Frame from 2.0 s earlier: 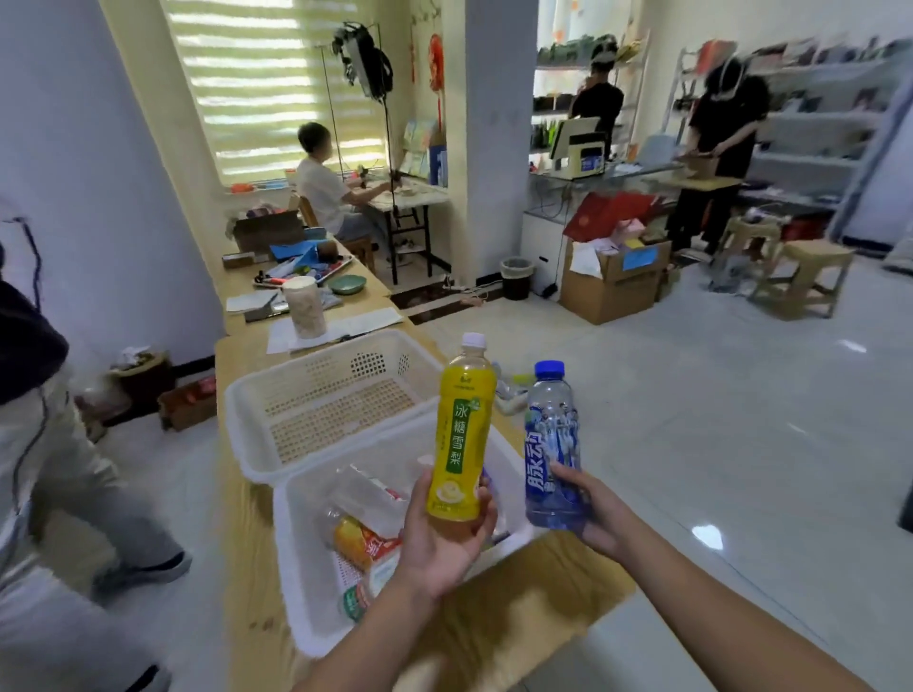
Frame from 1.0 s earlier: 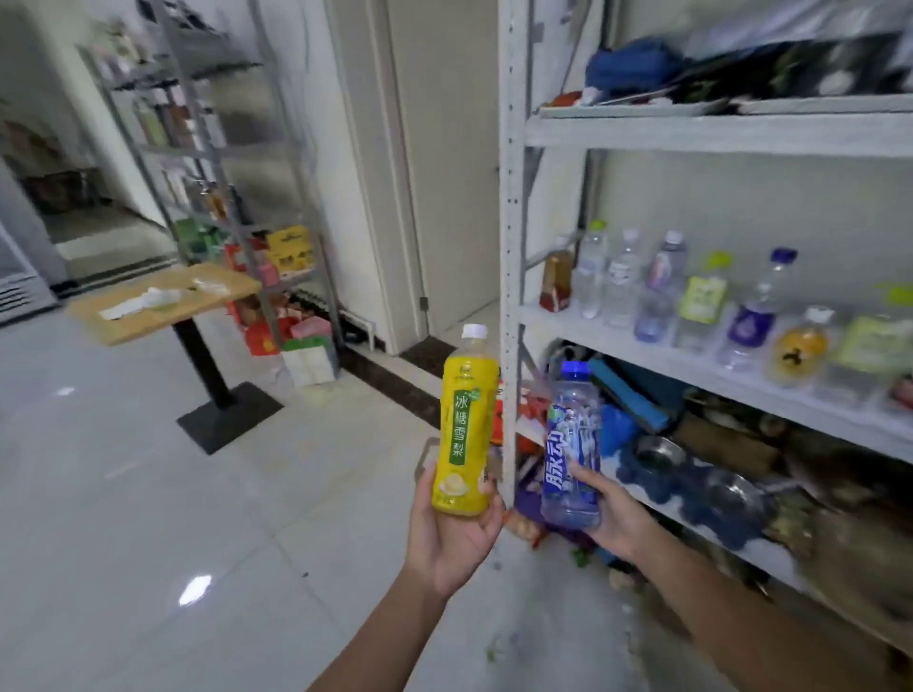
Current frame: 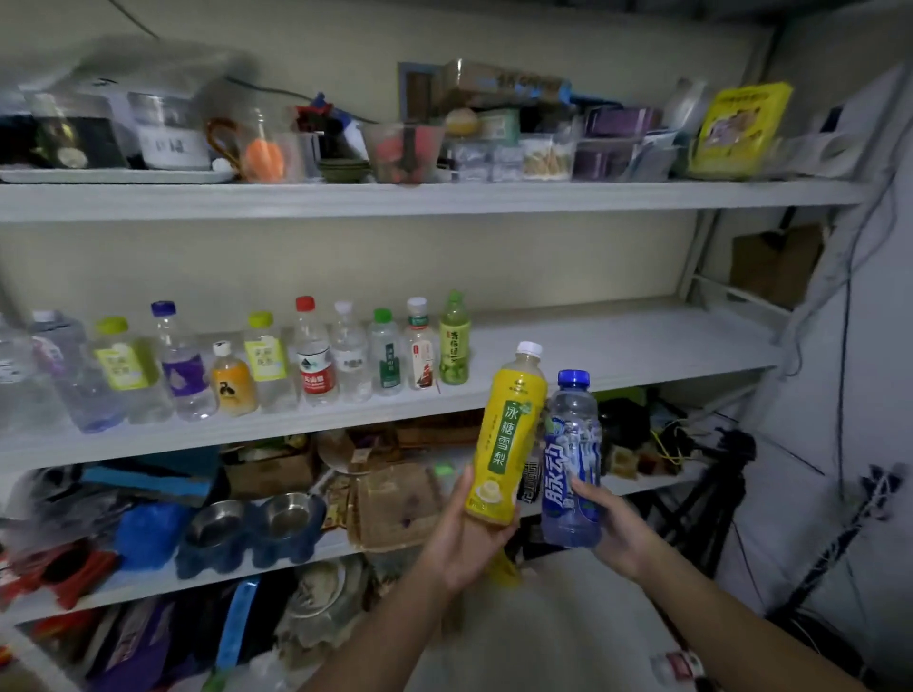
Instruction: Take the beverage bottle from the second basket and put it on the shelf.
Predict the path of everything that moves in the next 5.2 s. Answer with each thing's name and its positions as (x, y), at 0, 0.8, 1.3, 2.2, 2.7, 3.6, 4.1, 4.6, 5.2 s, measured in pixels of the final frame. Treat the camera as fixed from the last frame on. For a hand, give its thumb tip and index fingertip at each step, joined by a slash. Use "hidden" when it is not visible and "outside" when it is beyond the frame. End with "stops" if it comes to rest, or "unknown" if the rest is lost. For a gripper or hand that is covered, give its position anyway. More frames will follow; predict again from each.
yellow pear drink bottle: (506, 438) (542, 350) (522, 328) (495, 330) (493, 332) (491, 335) (491, 335) hidden hidden
blue Mizone bottle: (571, 461) (596, 350) (566, 327) (531, 323) (527, 326) (521, 332) (521, 333) hidden hidden
left hand: (488, 471)/(508, 470) (559, 383)/(549, 367) (531, 360)/(511, 344) (506, 367)/(484, 354) (500, 370)/(481, 360) (502, 387)/(475, 374) (465, 433)/(432, 408) (277, 613)/(223, 580) unknown
right hand: (567, 488)/(552, 476) (590, 373)/(581, 365) (559, 354)/(558, 348) (523, 366)/(527, 342) (522, 372)/(520, 343) (523, 376)/(518, 355) (523, 415)/(534, 379) (318, 544)/(307, 472) unknown

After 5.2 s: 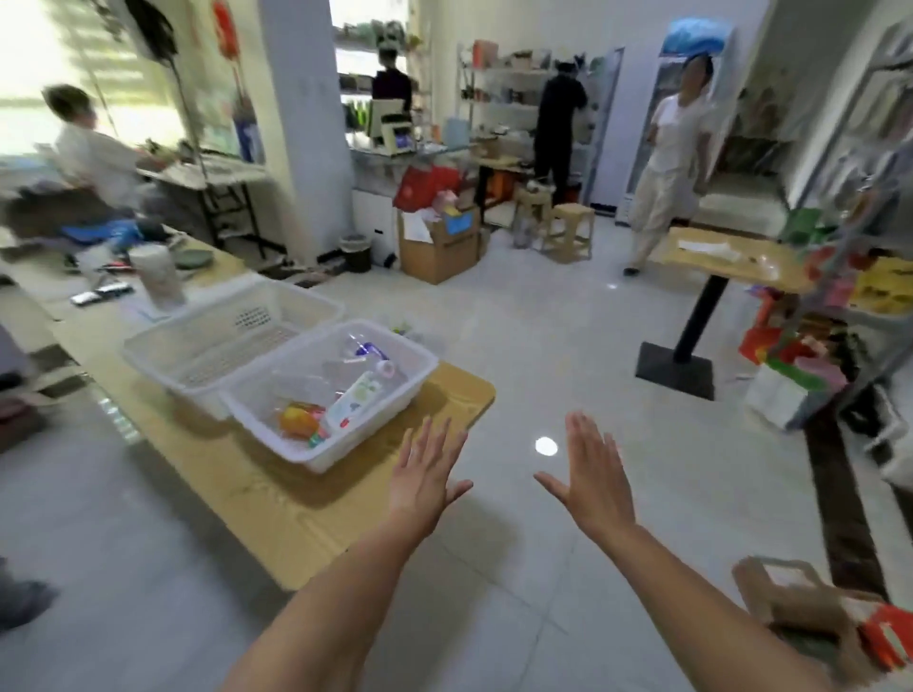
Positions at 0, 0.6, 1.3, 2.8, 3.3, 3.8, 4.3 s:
clear tea bottle with green neck band: hidden (311, 381) (311, 381) (278, 357) (292, 373) (301, 382) (299, 367)
square clear bottle with red and white label: hidden (360, 374) (360, 374) (344, 341) (329, 351) (331, 369) (346, 357)
left hand: (471, 476)/(462, 425) (343, 436)/(320, 402) (280, 380)/(297, 342) (285, 377)/(242, 375) (313, 393)/(267, 395) (316, 392)/(297, 396) (314, 375)/(299, 385)
right hand: (536, 467)/(575, 412) (423, 407)/(434, 357) (388, 364)/(362, 334) (330, 308)/(338, 323) (319, 336)/(326, 341) (332, 369)/(328, 366) (340, 357)/(339, 356)

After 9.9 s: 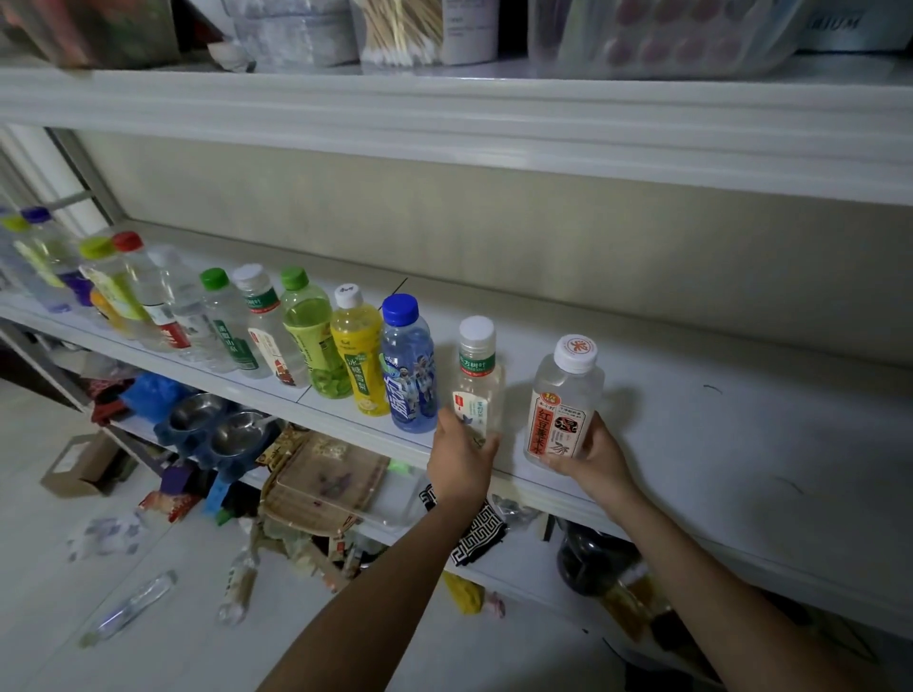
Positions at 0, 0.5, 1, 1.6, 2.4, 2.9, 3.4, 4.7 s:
square clear bottle with red and white label: (562, 404) (534, 396) (536, 402) (536, 402) hidden hidden hidden hidden
left hand: (496, 432)/(463, 422) (483, 428)/(450, 416) (483, 451)/(428, 410) (156, 604)/(92, 534) outside outside unknown
right hand: (538, 461)/(559, 421) (514, 457)/(533, 411) (542, 481)/(572, 443) (222, 602)/(255, 507) outside outside outside unknown

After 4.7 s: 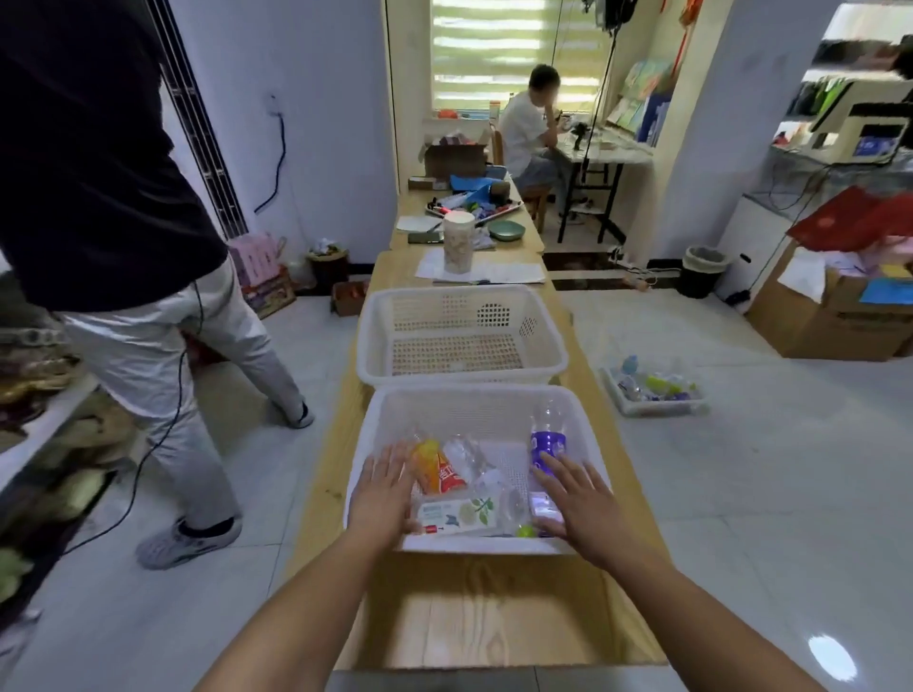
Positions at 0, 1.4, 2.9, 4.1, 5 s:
clear tea bottle with green neck band and leaf label: (459, 514) (408, 472) (439, 430) (524, 464) hidden
purple-label water bottle: (548, 457) (545, 473) (557, 429) (618, 550) hidden
left hand: (421, 513)/(411, 444) (418, 425)/(409, 423) (454, 408)/(458, 415) (518, 489)/(537, 474) unknown
right hand: (529, 519)/(531, 461) (538, 459)/(521, 447) (537, 429)/(534, 432) (575, 555)/(600, 545) unknown

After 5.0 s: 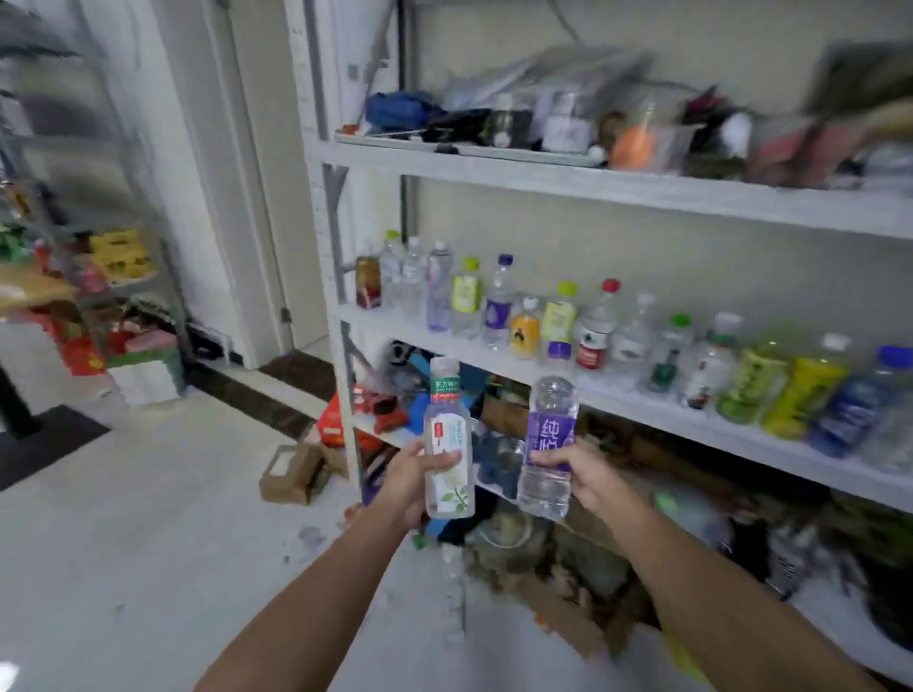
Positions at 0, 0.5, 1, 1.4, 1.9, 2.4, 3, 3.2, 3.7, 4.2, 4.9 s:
clear tea bottle with green neck band and leaf label: (448, 444) (760, 470) outside outside outside outside outside outside outside outside hidden
purple-label water bottle: (549, 432) (882, 524) outside outside outside outside outside outside outside outside hidden
left hand: (458, 464)/(455, 446) (763, 500)/(746, 477) outside outside outside outside outside outside outside (888, 534)/(872, 472) (399, 547)/(344, 512)
right hand: (528, 465)/(529, 448) (822, 549)/(833, 531) outside outside outside outside outside outside outside outside (446, 503)/(433, 435)

